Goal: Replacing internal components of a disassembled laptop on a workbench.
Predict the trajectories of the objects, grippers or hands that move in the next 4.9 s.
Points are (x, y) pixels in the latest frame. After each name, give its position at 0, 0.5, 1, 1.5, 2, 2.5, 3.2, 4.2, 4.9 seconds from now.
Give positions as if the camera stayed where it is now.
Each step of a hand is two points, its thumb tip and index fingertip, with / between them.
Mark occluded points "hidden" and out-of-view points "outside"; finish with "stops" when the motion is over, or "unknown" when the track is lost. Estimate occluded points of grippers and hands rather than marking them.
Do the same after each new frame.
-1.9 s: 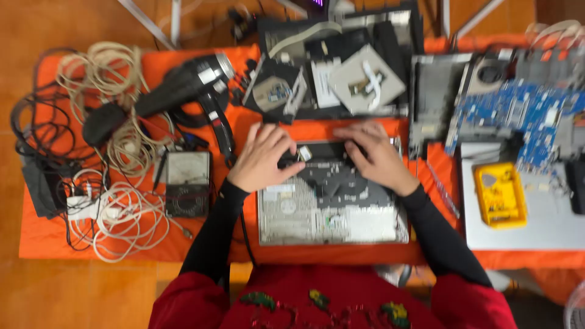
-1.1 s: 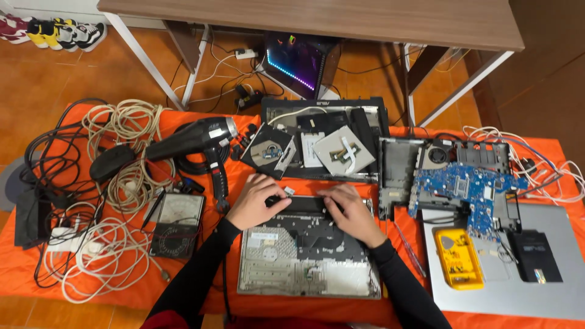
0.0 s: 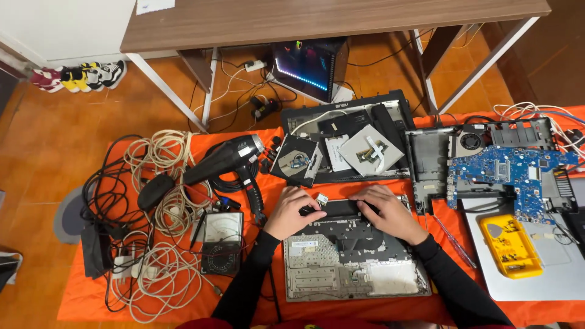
small white wireless card with wires: (322, 199) (327, 198) (324, 200) (326, 198) (327, 214) stops
white flat ribbon cable: (377, 153) (377, 153) (377, 153) (377, 153) (377, 153) (377, 153) (381, 143) (386, 134) (394, 121)
left hand: (323, 214)/(314, 209) (329, 210)/(316, 207) (324, 206)/(311, 204) (321, 204)/(322, 197) (315, 190)/(315, 183) (301, 176)/(301, 169) stops
right hand: (359, 205)/(352, 198) (366, 200)/(358, 193) (361, 202)/(354, 195) (361, 201)/(353, 194) (361, 197)/(356, 189) (373, 147)/(391, 127) (374, 152)/(389, 129) (384, 146)/(389, 144) (400, 127)/(402, 123)

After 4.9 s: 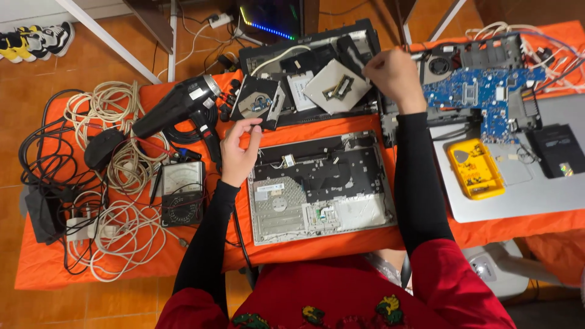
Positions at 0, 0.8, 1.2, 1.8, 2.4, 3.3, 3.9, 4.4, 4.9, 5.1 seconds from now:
white flat ribbon cable: (356, 58) (345, 72) hidden hidden hidden hidden (345, 80) stops
green RAM stick: (344, 88) (344, 88) (343, 88) (342, 88) (341, 84) (328, 82) (269, 132) stops
left hand: (259, 127)/(258, 119) (257, 128)/(258, 120) (258, 128)/(259, 120) (258, 130)/(259, 121) (259, 130)/(258, 122) (262, 134)/(260, 122) (273, 141)/(278, 125) (273, 139)/(270, 115) (282, 153)/(265, 113) (282, 155)/(265, 111)
right hand: (367, 70)/(370, 66) (360, 75)/(363, 74) (340, 95)/(355, 71) (342, 106)/(348, 72) (342, 102)/(344, 66) (336, 104)/(331, 60) (284, 151)/(265, 115) (284, 152)/(265, 112) (288, 152)/(271, 110) (287, 153)/(271, 112)

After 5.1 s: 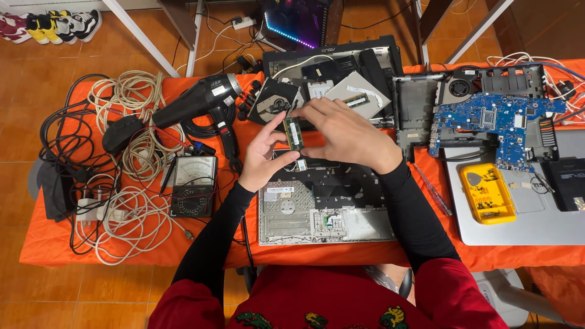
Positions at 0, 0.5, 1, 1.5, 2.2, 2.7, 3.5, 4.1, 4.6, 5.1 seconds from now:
green RAM stick: (293, 134) (294, 136) (341, 93) (366, 99) (366, 105) stops
small blue circuit board: (278, 105) (278, 105) (278, 105) (278, 105) (278, 105) (278, 105) (296, 132) (320, 152) (323, 158) (322, 162)
left hand: (297, 157)/(284, 113) (298, 160)/(286, 116) (293, 149)/(277, 108) (288, 172)/(298, 139) (280, 134)/(276, 127) (253, 117)/(244, 106) (293, 141)/(290, 124) (313, 159)/(315, 141) (315, 167)/(320, 144) (320, 175)/(328, 148)
right hand: (305, 155)/(293, 114) (306, 157)/(296, 116) (345, 119)/(344, 79) (366, 119)/(373, 82) (366, 102)/(371, 73) (301, 106)/(298, 93) (308, 143)/(305, 132) (327, 170)/(327, 150) (338, 161)/(338, 148) (334, 163)/(333, 150)

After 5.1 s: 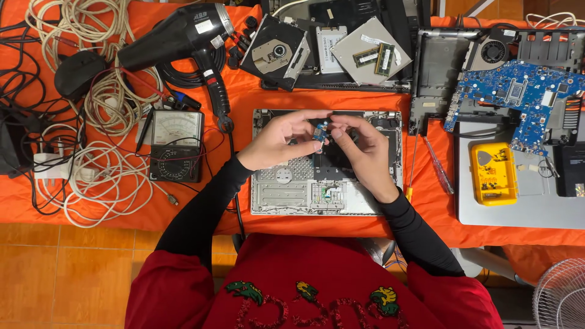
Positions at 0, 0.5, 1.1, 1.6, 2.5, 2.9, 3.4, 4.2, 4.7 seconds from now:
small blue circuit board: (321, 133) (312, 125) (260, 111) (253, 127) (258, 132) stops
left hand: (318, 148)/(329, 115) (312, 139)/(320, 109) (262, 120)/(271, 90) (257, 148)/(264, 111) (259, 151)/(262, 118) (261, 156)/(263, 125) (260, 156)/(261, 124) (257, 151)/(257, 126) (258, 149)/(258, 127)
right hand: (335, 134)/(335, 117) (320, 152)/(320, 125) (323, 149)/(321, 125) (327, 148)/(326, 123) (330, 149)/(330, 125) (329, 150)/(327, 126) (327, 151)/(324, 130) stops

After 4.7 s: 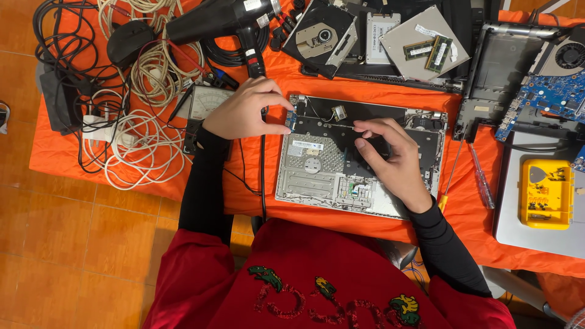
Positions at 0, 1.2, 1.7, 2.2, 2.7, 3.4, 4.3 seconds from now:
small blue circuit board: (291, 120) (291, 118) (291, 107) stops
yellow and red handled screwdriver: (450, 178) (450, 178) (450, 178) (450, 178) (450, 178) (579, 239) outside
left hand: (288, 135)/(290, 111) (288, 123)/(289, 107) (293, 120)/(288, 101) (295, 114)/(291, 96) (295, 111)/(296, 94) (293, 111)/(289, 93) (286, 88)/(293, 70)
right hand: (357, 143)/(357, 124) (357, 142)/(356, 122) (364, 143)/(362, 123) (454, 175)/(464, 159) (461, 195)/(476, 192) outside outside

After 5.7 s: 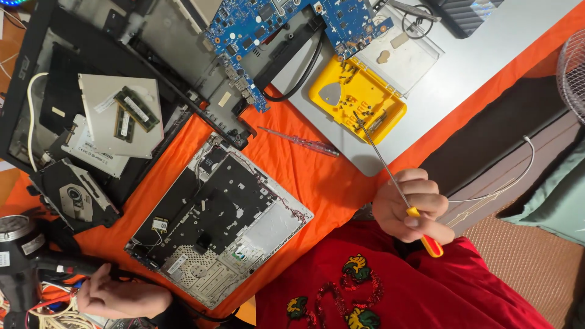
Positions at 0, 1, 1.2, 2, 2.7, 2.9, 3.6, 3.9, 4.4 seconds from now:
yellow and red handled screwdriver: (399, 187) (388, 164) (386, 163) (387, 164) (386, 164) (385, 165) (386, 163) (385, 162) (391, 166)
right hand: (419, 239)/(416, 217) (406, 219)/(408, 203) (404, 218)/(406, 201) (402, 217)/(405, 201) (403, 216)/(406, 200) (402, 216)/(406, 201) (400, 217)/(405, 202) (400, 214)/(403, 198) (413, 218)/(411, 201)

